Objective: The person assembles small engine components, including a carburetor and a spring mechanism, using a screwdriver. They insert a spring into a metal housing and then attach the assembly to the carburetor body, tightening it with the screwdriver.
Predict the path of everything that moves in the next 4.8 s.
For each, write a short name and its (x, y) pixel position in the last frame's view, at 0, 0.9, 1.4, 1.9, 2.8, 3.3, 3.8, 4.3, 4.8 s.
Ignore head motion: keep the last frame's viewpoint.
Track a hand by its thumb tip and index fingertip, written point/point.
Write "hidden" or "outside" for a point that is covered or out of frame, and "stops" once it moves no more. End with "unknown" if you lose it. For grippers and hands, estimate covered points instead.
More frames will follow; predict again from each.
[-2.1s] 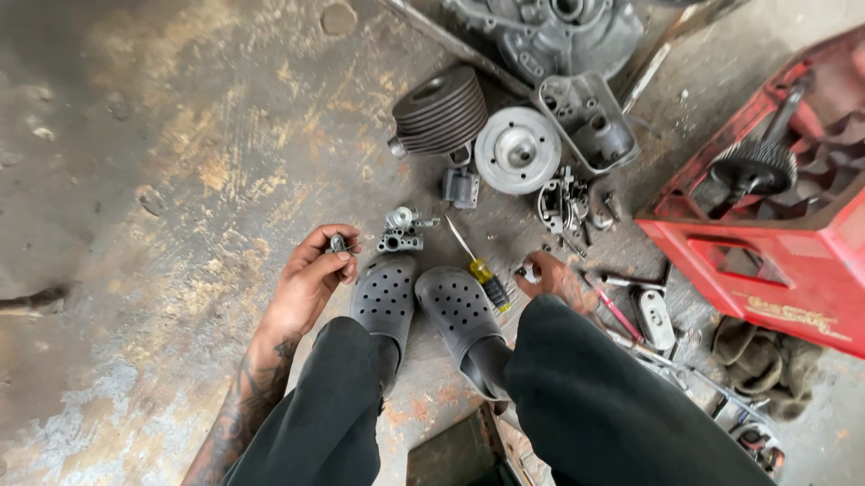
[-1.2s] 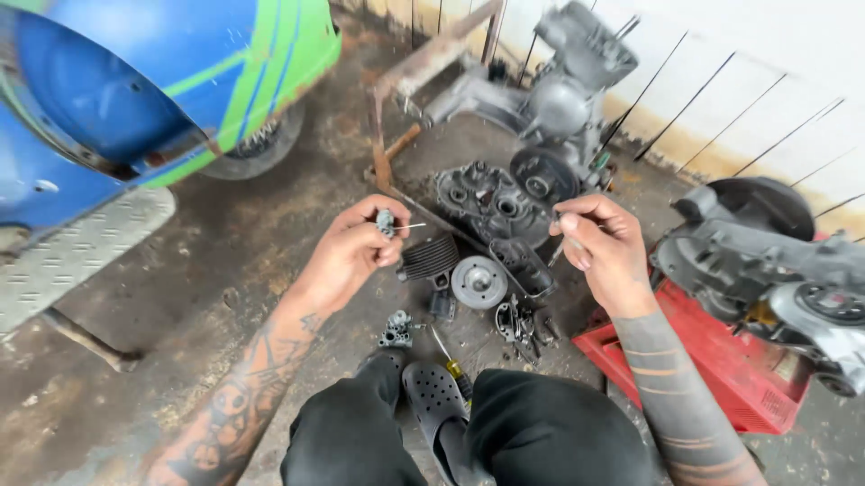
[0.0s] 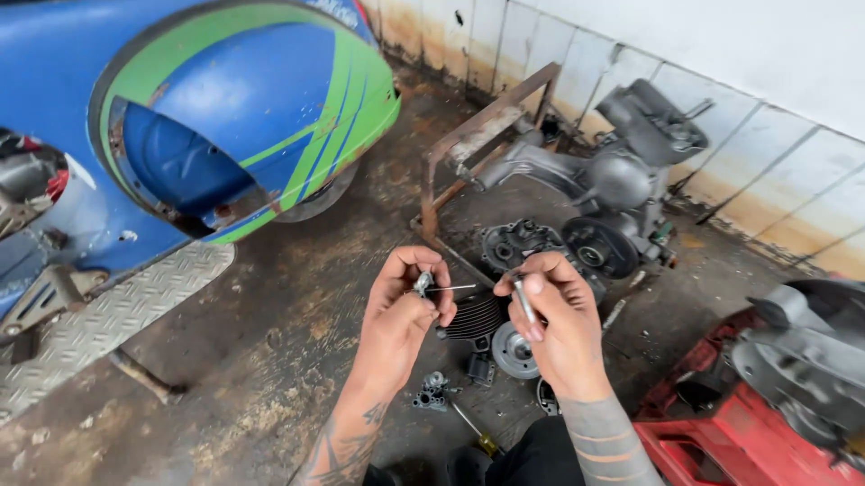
metal carburetor top cap with thin rod: (424, 285) (419, 294) (419, 302) (428, 312) (428, 308) (439, 297) (445, 281) (443, 272) (441, 270)
flat gray metal throttle slide: (524, 300) (513, 300) (505, 301) (501, 304) (498, 304) (509, 291) (510, 284) (494, 281) (495, 284)
left hand: (435, 306)/(440, 257) (432, 314)/(436, 265) (447, 304)/(433, 272) (462, 313)/(441, 274) (451, 308)/(441, 271) (458, 313)/(462, 277) (466, 297)/(466, 256) (460, 290)/(457, 246) (457, 288)/(454, 247)
right hand: (530, 279)/(525, 269) (509, 313)/(504, 283) (492, 321)/(494, 285) (483, 324)/(485, 287) (477, 325)/(484, 291) (499, 310)/(496, 274) (500, 301)/(498, 266) (503, 298)/(497, 264) (518, 285)/(498, 251)

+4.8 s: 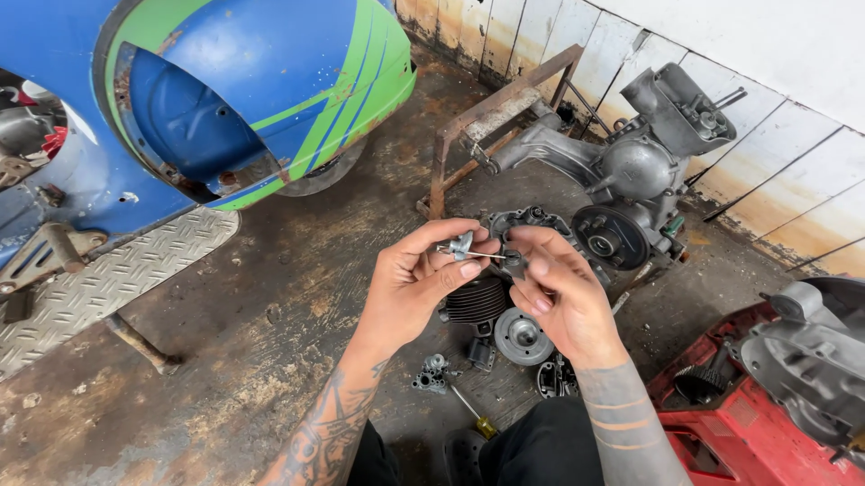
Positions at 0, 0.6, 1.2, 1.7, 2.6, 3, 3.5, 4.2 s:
metal carburetor top cap with thin rod: (461, 247) (461, 246) (458, 254) (471, 263) (486, 270) (488, 274) (487, 277) (487, 284)
flat gray metal throttle slide: (514, 265) (519, 271) (525, 291) (536, 304) hidden hidden hidden (545, 306)
thin wire coil spring: hidden (583, 254) (584, 242) (575, 272) (522, 279) (521, 281) stops
left hand: (477, 266)/(475, 223) (478, 267)/(477, 223) (464, 271)/(470, 228) (477, 282)/(487, 240) (495, 290)/(500, 250) (500, 298)/(503, 255) (502, 303)/(506, 254) (505, 310)/(510, 267)
right hand: (538, 266)/(517, 231) (590, 253)/(583, 232) (563, 253)/(599, 232) (567, 283)/(583, 266) (533, 298)/(546, 289) (527, 296)/(537, 289) (525, 295)/(531, 288) (529, 295)/(539, 280)

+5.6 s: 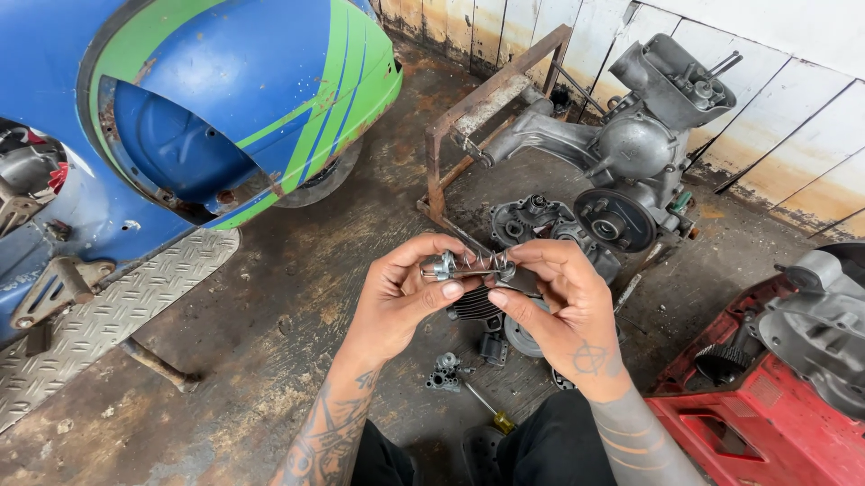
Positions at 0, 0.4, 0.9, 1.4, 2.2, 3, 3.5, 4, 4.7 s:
thin wire coil spring: (480, 263) (483, 265) (483, 258) (479, 257) (465, 259) (462, 265) (466, 271) (470, 272) (488, 267)
left hand: (465, 286)/(463, 248) (467, 287)/(467, 249) (468, 285)/(466, 243) (464, 280)/(469, 239) (477, 266)/(463, 249) (482, 274)/(468, 255) (487, 277)/(475, 257) (471, 290)/(473, 249) (441, 286)/(466, 243)
right hand: (495, 296)/(515, 254) (504, 292)/(515, 259) (496, 288)/(506, 257) (492, 286)/(500, 257) (482, 289)/(487, 260) (487, 292)/(493, 262) (491, 287)/(493, 261) (495, 284)/(497, 261) (508, 277)/(510, 255)

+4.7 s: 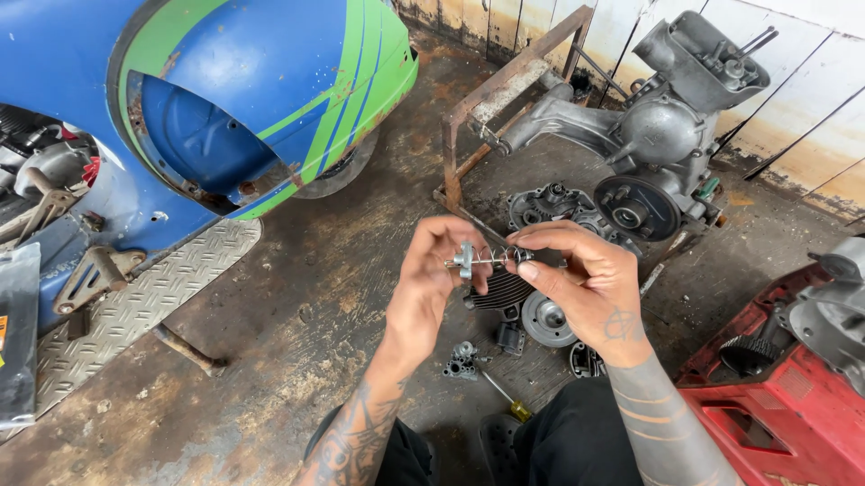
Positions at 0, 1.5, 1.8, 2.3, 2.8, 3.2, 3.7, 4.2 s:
metal carburetor top cap with thin rod: (465, 261) (449, 282) (457, 265) (467, 251) (461, 246) (461, 251) (476, 269) (495, 278)
flat gray metal throttle slide: (538, 258) (521, 262) (530, 261) (539, 256) (536, 259) (534, 258) (542, 222) (541, 211)
thin wire coil spring: (497, 257) (480, 270) (490, 260) (497, 250) (492, 250) (489, 252) (503, 252) (517, 248)
left hand: (449, 274)/(475, 232) (469, 258)/(494, 264) (447, 234)/(471, 247) (464, 265)/(477, 229) (455, 257)/(469, 217) (455, 264)/(473, 231) (482, 285)/(489, 251) (506, 284)/(507, 256)
right hand: (518, 266)/(520, 244) (501, 270)/(500, 249) (507, 270)/(509, 248) (516, 258)/(520, 239) (513, 258)/(514, 240) (509, 258)/(508, 240) (523, 249)/(521, 228) (537, 243)/(541, 230)

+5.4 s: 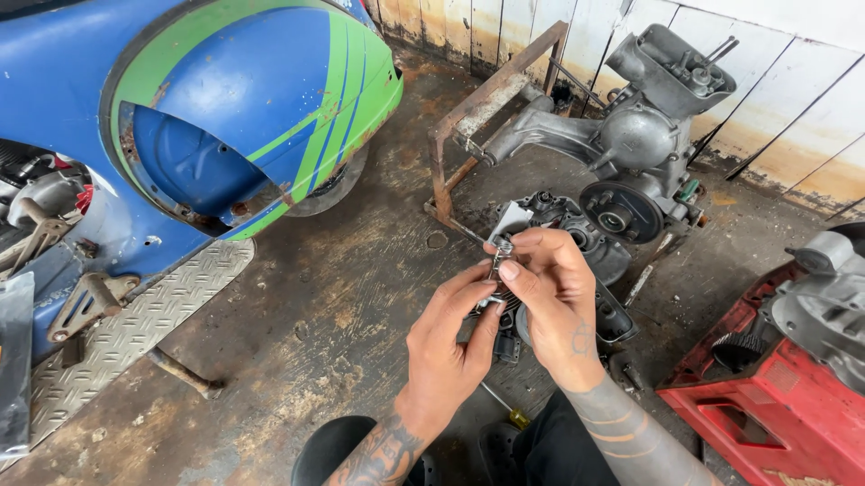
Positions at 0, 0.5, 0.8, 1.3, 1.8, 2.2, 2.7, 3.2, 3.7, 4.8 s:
metal carburetor top cap with thin rod: (489, 300) (492, 307) (488, 304) (483, 311) (486, 322) (485, 329) (488, 334) (488, 337) (491, 334) (481, 351)
flat gray metal throttle slide: (510, 224) (513, 232) (509, 229) (499, 229) (501, 239) (493, 250) (484, 253) (482, 257) (488, 257) (460, 293)
thin wire coil spring: (499, 266) (501, 276) (498, 276) (492, 280) (492, 290) (492, 299) (490, 300) (489, 304) (495, 304) (477, 327)
left hand: (500, 309)/(492, 284) (500, 317)/(487, 296) (497, 318)/(482, 292) (501, 321)/(471, 296) (498, 327)/(467, 310) (501, 334)/(462, 318) (508, 361)/(463, 296) (461, 304)/(478, 288) (477, 305)/(489, 288) (456, 310)/(461, 268)
right hand: (506, 273)/(515, 244) (515, 278)/(522, 254) (514, 274)/(520, 252) (507, 267)/(511, 249) (506, 282)/(515, 260) (508, 294)/(513, 272) (504, 289)/(505, 267) (501, 294)/(502, 273) (510, 288)/(508, 270) (487, 317)/(482, 300)

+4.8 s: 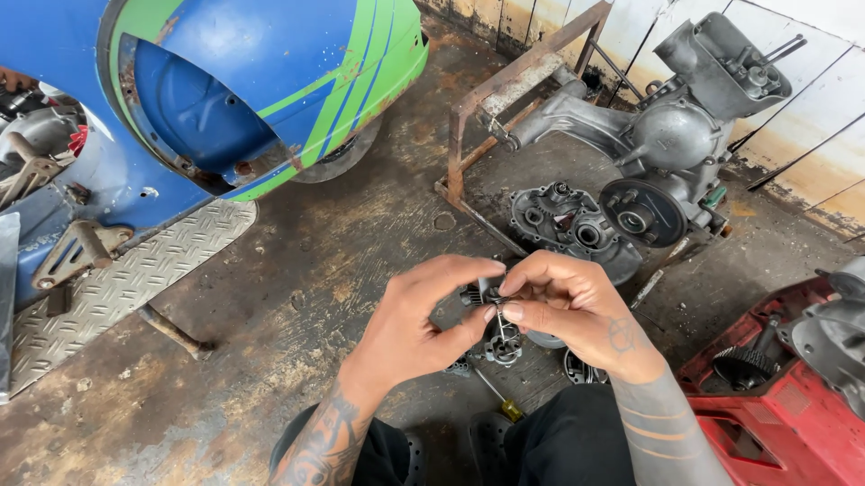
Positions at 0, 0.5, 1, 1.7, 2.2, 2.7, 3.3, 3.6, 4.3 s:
metal carburetor top cap with thin rod: (504, 351) (502, 337) (479, 304) (493, 292) (502, 289) (498, 277) (511, 271) (517, 273) (525, 264)
flat gray metal throttle slide: (488, 288) (481, 269) (448, 247) (433, 236) (446, 257) (437, 253) (441, 245) (445, 247) (452, 246)
thin wire coil spring: (503, 325) (498, 314) (470, 285) (472, 270) (484, 279) (476, 273) (483, 263) (487, 264) (494, 257)
left hand: (489, 309)/(501, 265) (484, 300)/(493, 284) (462, 275)/(459, 260) (449, 256)/(446, 244) (467, 269)/(469, 260) (459, 264)/(460, 253) (462, 258)/(457, 245) (467, 259)/(462, 248) (473, 269)/(466, 246)
right hand: (514, 316)/(510, 298) (508, 301)/(510, 275) (516, 290)/(496, 260) (521, 273)/(474, 265) (525, 266)/(485, 270) (520, 309)/(505, 252) (502, 291)/(518, 251) (503, 285)/(512, 252) (507, 274)/(515, 248)

